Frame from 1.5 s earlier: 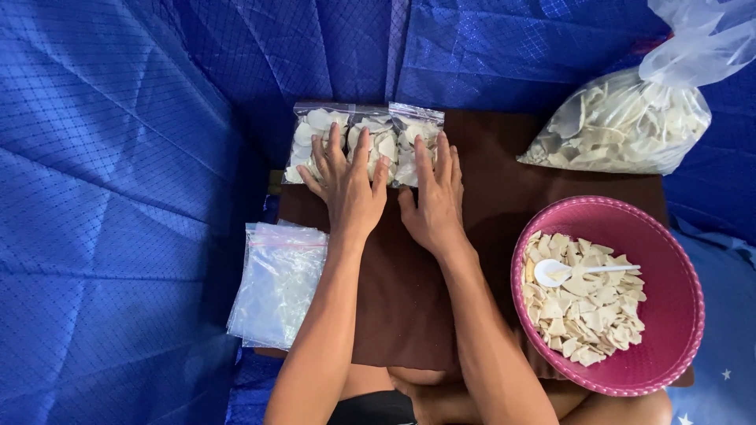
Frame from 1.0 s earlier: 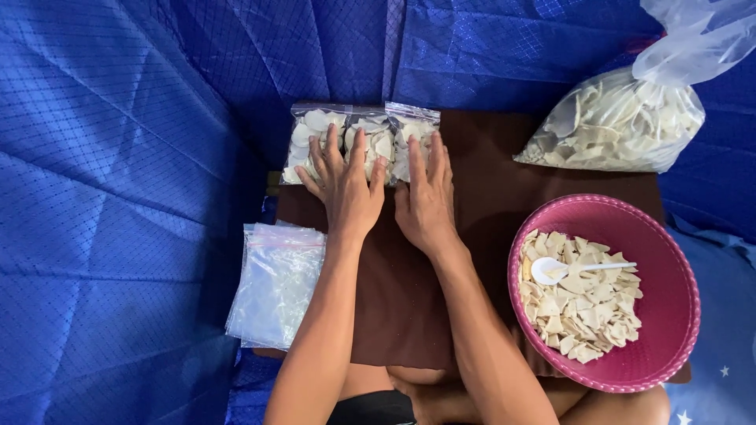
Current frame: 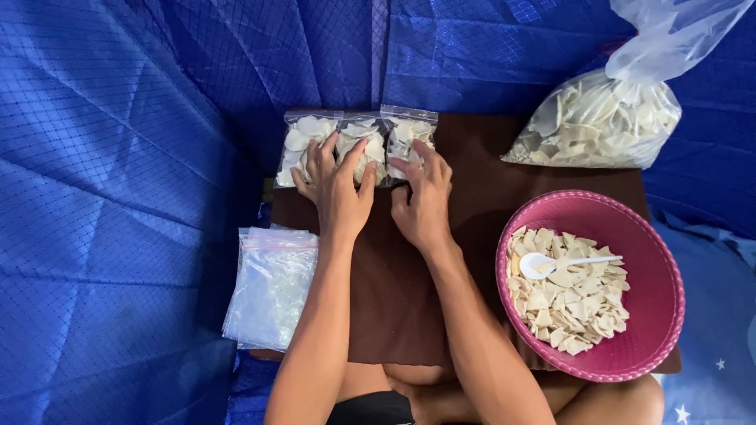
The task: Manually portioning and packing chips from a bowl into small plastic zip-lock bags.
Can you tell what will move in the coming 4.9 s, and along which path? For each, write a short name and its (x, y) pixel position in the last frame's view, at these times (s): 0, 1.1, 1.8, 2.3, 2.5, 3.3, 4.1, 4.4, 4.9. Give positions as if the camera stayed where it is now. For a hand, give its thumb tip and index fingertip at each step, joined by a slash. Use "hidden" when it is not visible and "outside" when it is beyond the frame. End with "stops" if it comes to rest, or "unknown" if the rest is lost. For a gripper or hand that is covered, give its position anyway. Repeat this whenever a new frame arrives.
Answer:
small clear zip-lock bag: hidden hidden (275, 297) (269, 308) (282, 304) (366, 235) (395, 291) (392, 297) (379, 297)
left hand: (373, 163)/(365, 142) (296, 201)/(286, 181) (257, 280)/(242, 278) (251, 294)/(248, 295) (259, 294)/(259, 294) (257, 324)/(262, 318) (371, 313)/(305, 270) (374, 319)/(316, 279) (352, 305)/(313, 273)
right hand: (406, 192)/(390, 161) (385, 237)/(375, 197) (304, 298)/(311, 260) (305, 298)/(307, 259) (297, 292)/(302, 268) (403, 233)/(404, 240) (406, 299)/(411, 298) (397, 308)/(402, 307) (398, 315)/(400, 309)

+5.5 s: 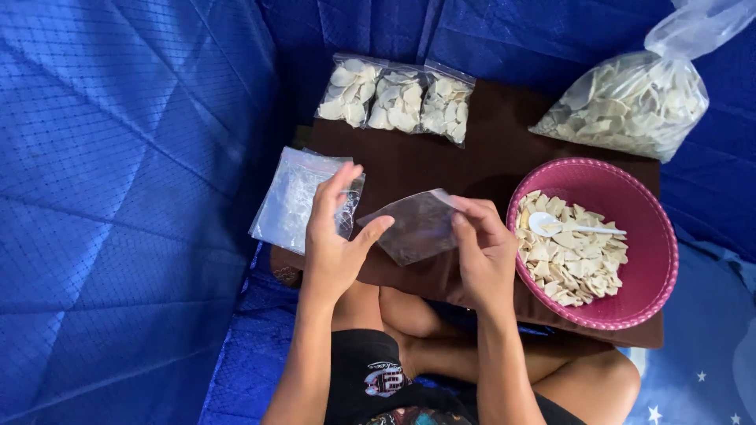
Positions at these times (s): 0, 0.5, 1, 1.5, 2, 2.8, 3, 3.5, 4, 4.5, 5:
small clear zip-lock bag: (413, 227) (434, 234) (424, 261) (424, 247) (440, 262) (483, 271) (471, 252) (454, 266) (469, 269) stops
white plastic spoon: (565, 227) (565, 227) (565, 227) (565, 227) (565, 227) (565, 227) (565, 227) (565, 227) (565, 227) (562, 235) (587, 237)
left hand: (394, 220)/(350, 164) (429, 234)/(409, 177) (438, 247)/(433, 214) (437, 243)/(425, 241) (445, 293)/(463, 267) (474, 294)/(466, 258) (464, 274)/(446, 248) (467, 326)/(485, 199) (468, 308)/(498, 232) (488, 296)/(506, 233) (475, 299)/(503, 224)
right hand: (452, 216)/(449, 200) (443, 229)/(457, 199) (451, 222)/(446, 219) (445, 233)/(439, 223) (459, 252)/(452, 251) (495, 251)/(487, 251) (511, 251)/(504, 250) (492, 275)/(484, 272) (479, 290)/(490, 249) (592, 244)/(586, 232) (629, 258)/(628, 256)

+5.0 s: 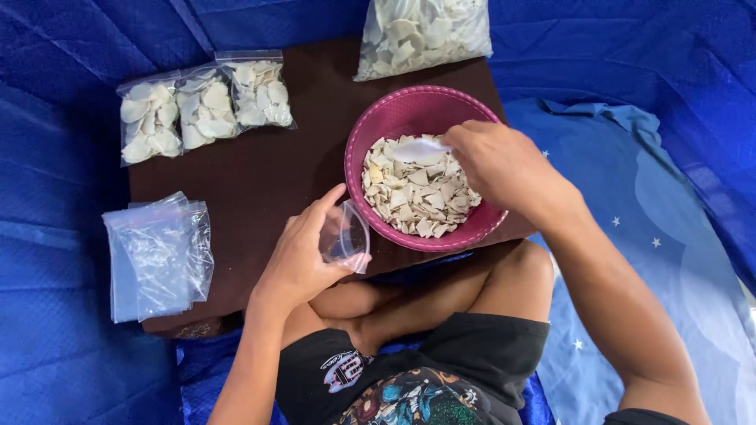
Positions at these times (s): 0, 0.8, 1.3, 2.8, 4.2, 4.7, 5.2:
small clear zip-lock bag: (344, 237) (339, 226) (350, 233) (325, 201) (324, 216) (331, 212) (314, 213)
white plastic spoon: (435, 149) (480, 146) (479, 187) (432, 178) (414, 151) (385, 180) (325, 185)
left hand: (357, 265)/(341, 185) (370, 260)/(344, 177) (375, 267)/(356, 186) (362, 224)/(330, 148) (356, 237)/(322, 171) (362, 243)/(327, 167) (344, 230)/(318, 158)
right hand: (464, 154)/(464, 152) (506, 146)/(503, 150) (507, 172)/(504, 182) (462, 174)/(448, 182) (434, 146)/(428, 149) (406, 172)/(405, 176) (344, 176)/(343, 172)

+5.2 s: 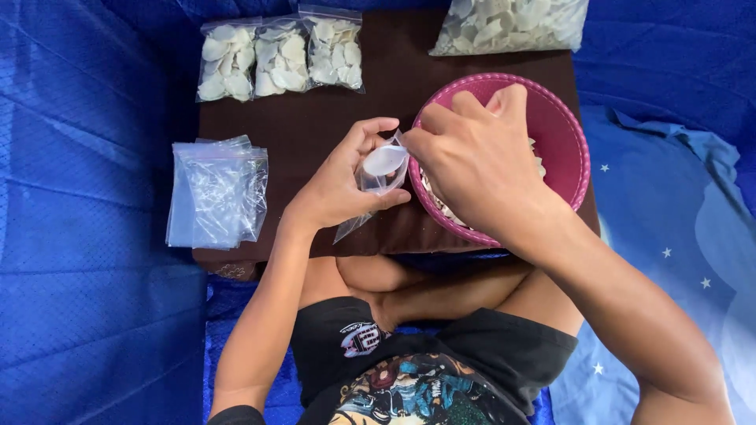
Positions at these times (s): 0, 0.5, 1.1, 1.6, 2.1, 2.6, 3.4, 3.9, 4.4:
small clear zip-lock bag: (378, 179) (380, 179) (387, 183) (385, 185) (388, 183) (391, 187) (387, 184) (391, 185) (391, 191)
white plastic spoon: (399, 152) (495, 169) (478, 154) (463, 154) (460, 161) (438, 162) (568, 139) (548, 158) (571, 118)
left hand: (404, 202)/(393, 124) (397, 212)/(387, 130) (401, 219)/(400, 135) (398, 220)/(396, 137) (400, 214)/(393, 134) (406, 213)/(397, 133) (406, 218)/(396, 136) (410, 217)/(401, 136) (411, 223)/(400, 140)
right hand: (423, 146)/(422, 142) (519, 162)/(517, 166) (496, 153)/(494, 155) (480, 151)/(476, 152) (478, 159)/(473, 162) (457, 157)/(455, 158) (592, 124)/(597, 134) (574, 144)/(583, 172) (595, 111)/(594, 117)

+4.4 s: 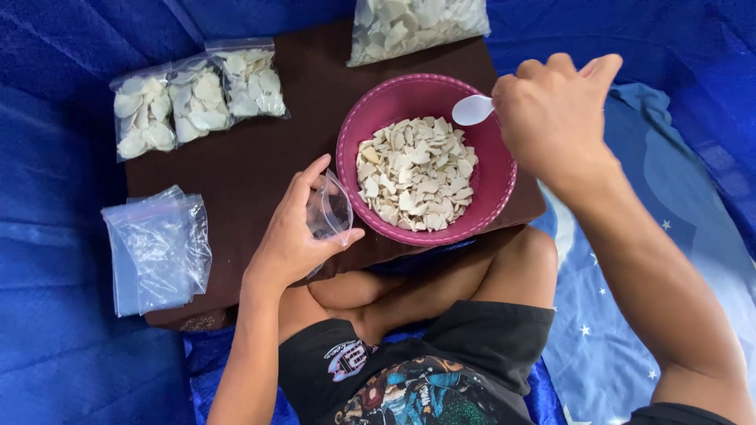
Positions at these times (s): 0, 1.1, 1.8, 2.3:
white plastic spoon: (487, 106) (448, 136) (432, 143) (365, 176)
right hand: (506, 96)/(507, 101) (467, 123)/(466, 129) (455, 138)/(451, 139) (384, 159)/(388, 159)

